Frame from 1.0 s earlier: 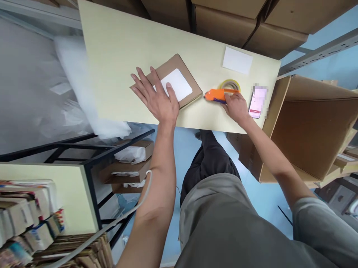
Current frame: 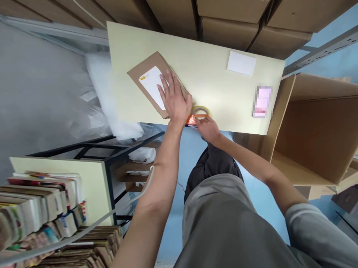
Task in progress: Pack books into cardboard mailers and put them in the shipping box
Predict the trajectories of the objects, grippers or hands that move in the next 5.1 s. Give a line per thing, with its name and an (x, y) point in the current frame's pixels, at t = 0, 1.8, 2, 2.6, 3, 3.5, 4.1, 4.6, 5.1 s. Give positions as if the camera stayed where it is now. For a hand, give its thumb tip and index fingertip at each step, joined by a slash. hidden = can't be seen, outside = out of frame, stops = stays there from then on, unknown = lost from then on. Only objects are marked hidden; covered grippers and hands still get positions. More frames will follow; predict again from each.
small cardboard mailer with white label: (157, 83) (147, 79) (150, 80) (95, 63) (95, 63) (149, 76) (153, 81) (161, 89) (200, 96)
orange and blue tape dispenser: (197, 117) (199, 80) (192, 52) hidden hidden hidden hidden hidden hidden
left hand: (190, 93)/(177, 73) (183, 85)/(174, 68) (184, 89)/(175, 69) unknown
right hand: (201, 124)/(199, 121) (188, 87)/(193, 87) unknown

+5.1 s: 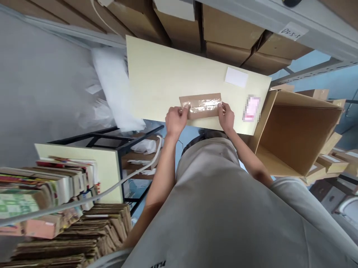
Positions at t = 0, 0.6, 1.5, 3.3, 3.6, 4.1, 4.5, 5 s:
small cardboard mailer with white label: (201, 106) (203, 108) (200, 91) hidden (190, 86) stops
white shipping label: (237, 77) (237, 77) (237, 77) (237, 77) (237, 77) (234, 77) (234, 71) (221, 69)
left hand: (187, 104)/(184, 111) (191, 108)/(189, 112) (187, 108)/(183, 97) unknown

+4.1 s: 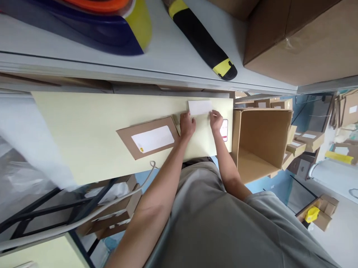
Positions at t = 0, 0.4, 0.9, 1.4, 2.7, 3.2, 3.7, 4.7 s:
white shipping label: (200, 108) (198, 106) (183, 108) (184, 109) (167, 192) (173, 251) outside outside
left hand: (194, 119)/(193, 114) (197, 108)/(192, 103) (173, 102)/(172, 105) (173, 104)/(174, 107) (146, 196)/(149, 184) (185, 240)/(168, 238) (187, 257)/(184, 243) outside/(173, 261)
right hand: (210, 111)/(210, 111) (205, 110)/(202, 111) (189, 101)/(191, 110) (190, 101)/(192, 108) (183, 188)/(189, 173) (187, 237)/(194, 212) outside/(189, 241) outside

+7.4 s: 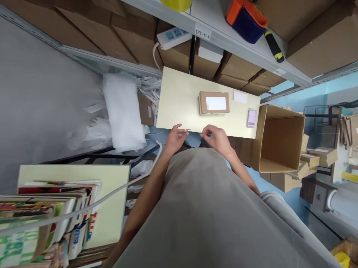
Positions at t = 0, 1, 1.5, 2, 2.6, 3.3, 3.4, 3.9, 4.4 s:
white shipping label: (193, 132) (217, 103) (215, 102) stops
left hand: (189, 133)/(183, 126) (206, 103)/(205, 105) (205, 99)/(204, 100) (203, 100)/(203, 101) (202, 100)/(202, 101) (202, 101)/(202, 101) (203, 101)/(202, 101) (203, 102)/(203, 101) (206, 99)/(202, 101)
right hand: (202, 135)/(202, 136) (227, 103)/(230, 103) (224, 99)/(227, 99) (223, 101)/(226, 101) (223, 100)/(226, 101) (223, 100)/(225, 102) (222, 100)/(225, 102) (221, 102)/(225, 102) (221, 100)/(222, 101)

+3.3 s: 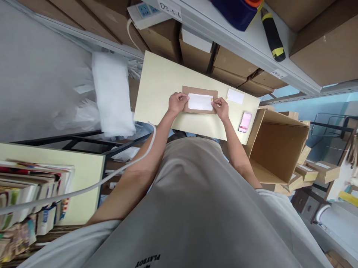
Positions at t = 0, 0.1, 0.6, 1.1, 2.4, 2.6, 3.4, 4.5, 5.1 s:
small cardboard mailer with white label: (200, 100) (200, 100) (200, 100) (200, 100) (200, 100) (200, 100) (200, 100) (198, 103) (197, 108)
left hand: (188, 98)/(187, 98) (188, 98)/(187, 98) (189, 100)/(188, 99) (192, 97)/(187, 99) (196, 108)/(195, 97) (197, 107)/(194, 97) (195, 108)/(194, 98) (193, 120)/(185, 103) (185, 116)/(177, 104)
right hand: (210, 101)/(215, 103) (210, 101)/(215, 103) (209, 103)/(213, 103) (209, 100)/(212, 101) (198, 109)/(198, 98) (200, 108)/(199, 97) (199, 108)/(197, 97) (209, 115)/(219, 109) (214, 118)/(221, 110)

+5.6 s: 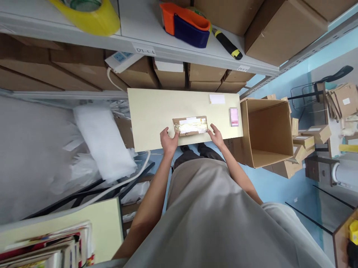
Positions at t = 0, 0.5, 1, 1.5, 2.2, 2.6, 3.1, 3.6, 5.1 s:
small cardboard mailer with white label: (190, 126) (195, 124) (257, 118) (262, 125) (239, 118) (242, 116) (247, 113) hidden hidden
left hand: (176, 131)/(169, 127) (184, 127)/(176, 123) (262, 118)/(259, 111) (266, 129)/(268, 123) (249, 128)/(248, 129) (249, 128)/(247, 130) (254, 126)/(252, 128) (202, 156)/(204, 155) outside
right hand: (206, 128)/(209, 124) (207, 128)/(211, 119) (257, 131)/(260, 124) (255, 136)/(262, 134) (237, 125)/(243, 124) unknown

